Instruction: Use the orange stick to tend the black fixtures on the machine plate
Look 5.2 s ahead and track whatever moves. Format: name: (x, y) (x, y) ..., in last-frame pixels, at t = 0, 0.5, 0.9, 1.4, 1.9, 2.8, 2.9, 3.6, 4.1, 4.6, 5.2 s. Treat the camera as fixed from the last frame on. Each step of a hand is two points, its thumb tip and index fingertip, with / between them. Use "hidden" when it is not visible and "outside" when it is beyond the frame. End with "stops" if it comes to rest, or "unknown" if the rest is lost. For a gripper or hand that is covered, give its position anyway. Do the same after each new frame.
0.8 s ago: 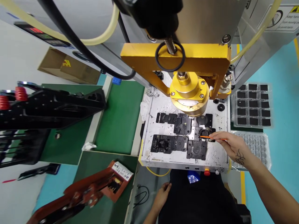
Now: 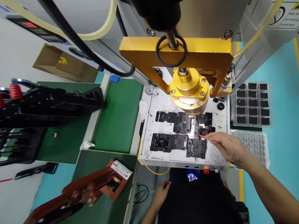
thin orange stick: (210, 139) (207, 136) (230, 131) (224, 136) (214, 135) (201, 139) (203, 137) (208, 134) (207, 132) (205, 136) (209, 140)
right hand: (213, 144)/(206, 143) (205, 139)/(200, 139) (229, 134)/(228, 120) (222, 140)/(217, 138) (210, 136)/(206, 141) (201, 141)/(198, 141) (202, 140)/(199, 140) (205, 137)/(202, 139) (203, 137)/(202, 138) (203, 138)/(199, 138) (206, 141)/(200, 138)

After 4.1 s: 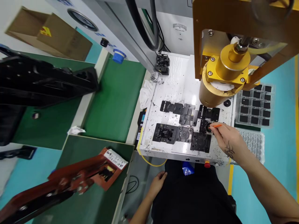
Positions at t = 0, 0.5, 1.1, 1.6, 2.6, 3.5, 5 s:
thin orange stick: (216, 126) (213, 129) (217, 134) (219, 129) (223, 126) (228, 127) (231, 124)
right hand: (212, 130)/(210, 131) (211, 132)/(207, 131) (214, 135)/(209, 131) (215, 131)/(212, 132) (218, 127)/(215, 126) (223, 129)/(219, 127) (226, 125)/(222, 125)

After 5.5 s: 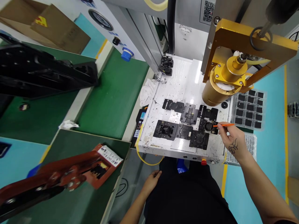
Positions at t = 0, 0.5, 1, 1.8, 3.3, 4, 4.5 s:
thin orange stick: (224, 125) (221, 125) (224, 125) (221, 119) (223, 122) (210, 120) (225, 122)
right hand: (219, 127)/(217, 126) (216, 127)/(215, 127) (219, 126)/(218, 127) (217, 120)/(214, 120) (218, 123)/(215, 124) (208, 123)/(207, 127) (221, 124)/(219, 125)

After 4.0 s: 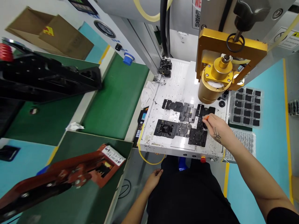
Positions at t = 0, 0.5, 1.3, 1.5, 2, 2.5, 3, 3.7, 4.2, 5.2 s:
thin orange stick: (207, 118) (221, 119) (224, 122) (222, 126) (220, 127) (219, 120) (218, 117) (216, 120) (218, 119) (219, 117)
right hand: (204, 121)/(204, 124) (217, 121)/(215, 122) (219, 123)/(216, 123) (218, 127)/(215, 127) (216, 128)/(213, 128) (215, 123)/(213, 126) (214, 119)/(212, 121) (213, 122)/(211, 123) (215, 122)/(213, 124) (214, 118)/(212, 120)

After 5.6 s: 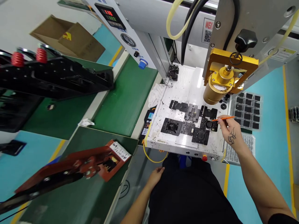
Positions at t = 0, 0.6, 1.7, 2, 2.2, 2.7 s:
thin orange stick: (222, 119) (231, 118) (206, 130) (205, 131) (206, 131) (205, 128)
right hand: (219, 120)/(217, 120) (228, 118)/(224, 118) (208, 134)/(207, 135) (208, 135)/(207, 136) (208, 136)/(208, 137) (208, 133)/(208, 134)

